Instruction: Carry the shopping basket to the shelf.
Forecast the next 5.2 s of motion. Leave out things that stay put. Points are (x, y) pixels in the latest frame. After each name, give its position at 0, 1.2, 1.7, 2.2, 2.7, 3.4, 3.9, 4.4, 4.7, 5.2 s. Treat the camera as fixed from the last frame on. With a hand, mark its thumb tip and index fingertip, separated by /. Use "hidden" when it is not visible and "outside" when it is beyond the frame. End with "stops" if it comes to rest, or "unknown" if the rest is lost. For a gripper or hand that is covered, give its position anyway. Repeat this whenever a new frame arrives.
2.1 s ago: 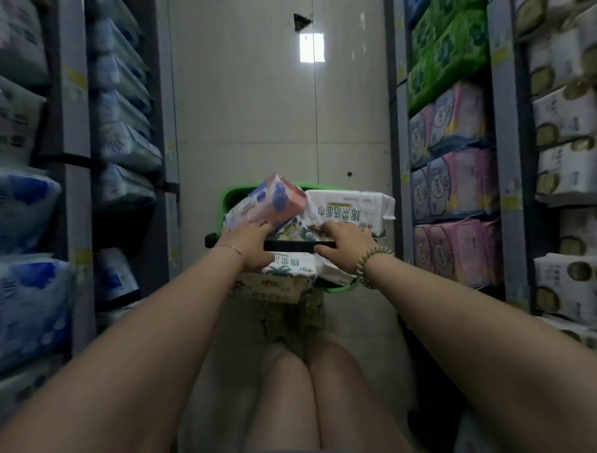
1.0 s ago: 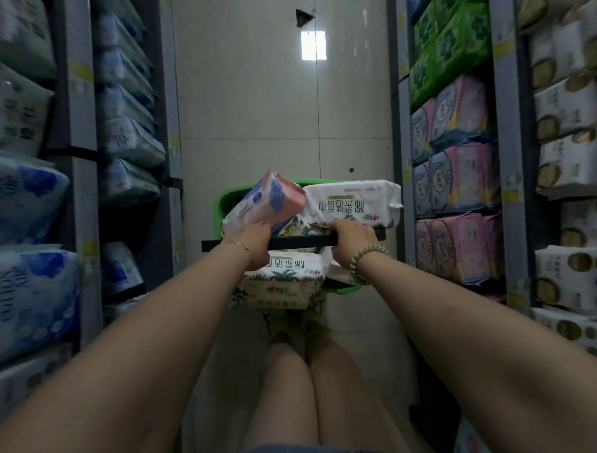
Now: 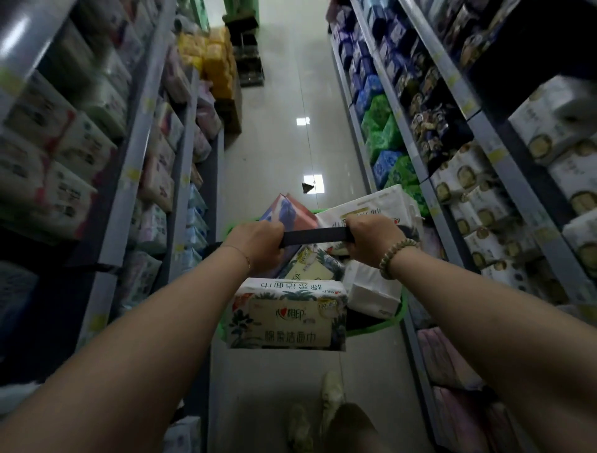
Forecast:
green shopping basket: (312, 276) (294, 40) outside outside outside outside outside outside outside outside
white leaf-print tissue pack: (368, 215) outside outside outside outside outside outside outside outside outside
white leaf-print tissue pack: (287, 315) (274, 38) outside outside outside outside outside outside outside outside
left hand: (288, 239)/(280, 231) outside outside outside outside outside outside outside outside outside
right hand: (340, 232)/(349, 232) outside outside outside outside outside outside outside outside outside

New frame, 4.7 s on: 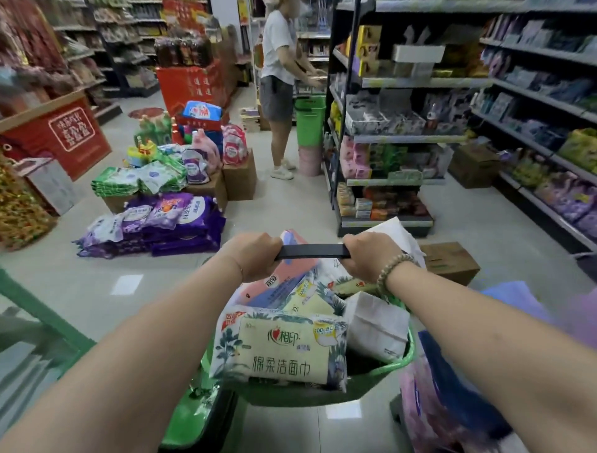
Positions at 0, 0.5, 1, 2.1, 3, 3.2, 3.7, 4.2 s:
green shopping basket: (311, 327) (324, 238) (363, 212) (423, 199) (458, 227) (461, 231) (453, 240) (427, 258)
white leaf-print tissue pack: (387, 241) (398, 209) (426, 205) (475, 212) (493, 253) (483, 259) (447, 267) (400, 286)
white leaf-print tissue pack: (280, 347) (299, 248) (339, 220) (402, 202) (437, 221) (443, 223) (445, 230) (431, 244)
left hand: (279, 250)/(271, 251) (316, 190)/(309, 192) (360, 181)/(355, 182) (446, 181)/(447, 184) (487, 222)/(488, 221) (490, 229)/(495, 233) (481, 244)/(485, 250) (454, 268)/(458, 274)
right hand: (340, 248)/(352, 250) (357, 198)/(364, 202) (394, 190)/(398, 194) (456, 201)/(460, 206) (480, 238)/(483, 246) (477, 240)/(478, 250) (454, 251)/(449, 256) (421, 267)/(414, 270)

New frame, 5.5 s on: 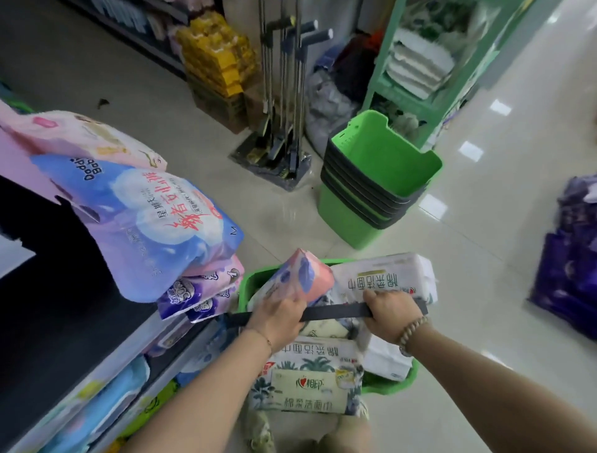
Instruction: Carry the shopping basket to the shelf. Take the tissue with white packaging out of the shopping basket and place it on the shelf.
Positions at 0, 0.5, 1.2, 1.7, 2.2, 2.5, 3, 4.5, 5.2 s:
green shopping basket: (328, 325) (319, 348) (315, 358) (306, 362) (310, 363) (310, 363) (310, 363) stops
white leaf-print tissue pack: (381, 279) (386, 316) (370, 349) (361, 367) (364, 367) (364, 367) (362, 364) (367, 351) (342, 377)
white leaf-print tissue pack: (306, 377) (289, 384) (291, 387) (288, 392) stops
left hand: (306, 316)/(299, 304) (305, 324)/(302, 310) (305, 345)/(303, 337) (306, 351)/(304, 345) (284, 367)/(294, 349) (292, 367)/(299, 350) (297, 356)/(302, 346) (297, 360)/(295, 343) (301, 330)/(303, 324)
right hand: (362, 306)/(366, 304) (356, 332)/(364, 329) (342, 360)/(347, 361) (337, 377)/(342, 377) (342, 399)/(346, 387) (351, 407)/(368, 390) (361, 393)/(384, 371) (360, 352)/(389, 336) (327, 397)/(368, 379)

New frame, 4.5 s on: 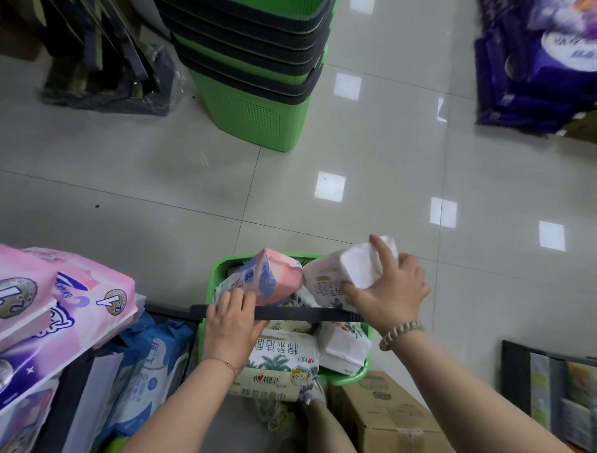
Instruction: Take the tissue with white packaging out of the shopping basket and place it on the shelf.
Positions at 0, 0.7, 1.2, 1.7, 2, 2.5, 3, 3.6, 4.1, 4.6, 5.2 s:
green shopping basket: (287, 319) (285, 320) (283, 341) (283, 341) (283, 341) (283, 341) (283, 341) (283, 341) (283, 341) (283, 341) hidden
white leaf-print tissue pack: (350, 271) (332, 346) (282, 338) (203, 317) (206, 288) (185, 279) (157, 290) (100, 409) outside hidden hidden
left hand: (263, 331)/(249, 312) (247, 292)/(248, 282) (211, 321)/(225, 321) (107, 325)/(154, 309) (94, 330)/(140, 307) (124, 371)/(101, 320) (80, 419)/(54, 362) outside unknown
right hand: (341, 280)/(371, 236) (322, 402)/(376, 332) (301, 384)/(331, 301) (224, 299)/(243, 262) (238, 229)/(248, 251) (242, 238)/(236, 229) (226, 274)/(222, 256) (200, 390)/(196, 361) outside unknown

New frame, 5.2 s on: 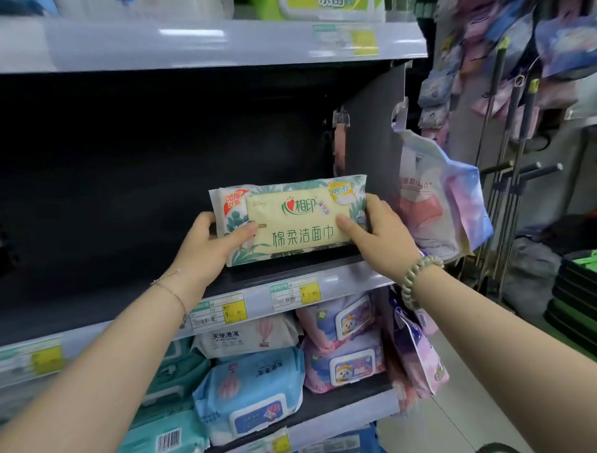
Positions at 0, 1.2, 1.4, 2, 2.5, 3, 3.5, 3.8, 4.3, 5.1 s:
white leaf-print tissue pack: (291, 219) (289, 210) (290, 210) (290, 205) (293, 189) (289, 180) (267, 198) (264, 214) (275, 219) (296, 206)
left hand: (256, 224)/(239, 218) (266, 220)/(258, 219) (259, 198)/(244, 205) (254, 184)/(251, 205) (263, 193)/(236, 198) (263, 202)/(239, 197) (274, 221)/(270, 215) (247, 233)/(244, 231) (245, 237)/(233, 229) (270, 229)/(265, 210)
right hand: (338, 216)/(348, 208) (314, 209)/(325, 195) (320, 197)/(340, 180) (322, 191)/(328, 186) (316, 183)/(335, 169) (290, 168)/(322, 139) (264, 195)/(254, 151) (264, 205)/(254, 172) (304, 214)/(280, 182) (313, 217)/(310, 191)

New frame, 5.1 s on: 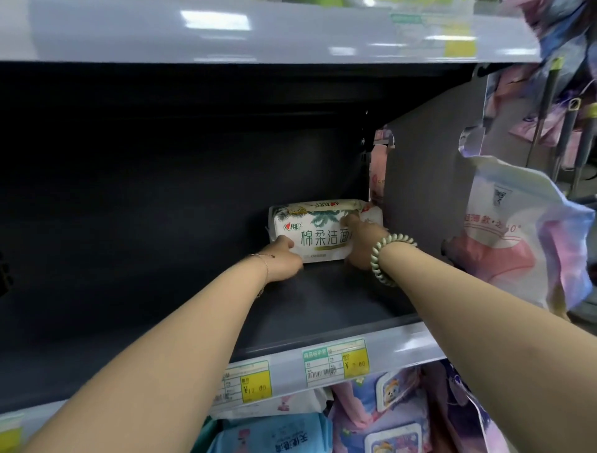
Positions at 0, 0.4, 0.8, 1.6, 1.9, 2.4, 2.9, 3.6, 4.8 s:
left hand: (298, 263)/(292, 239) (295, 261)/(293, 236) (308, 251)/(301, 243) (527, 353)/(501, 329) outside/(594, 451) outside outside outside outside
right hand: (348, 251)/(344, 219) (348, 242)/(342, 214) (360, 236)/(357, 222) (567, 352)/(554, 337) outside outside outside outside outside

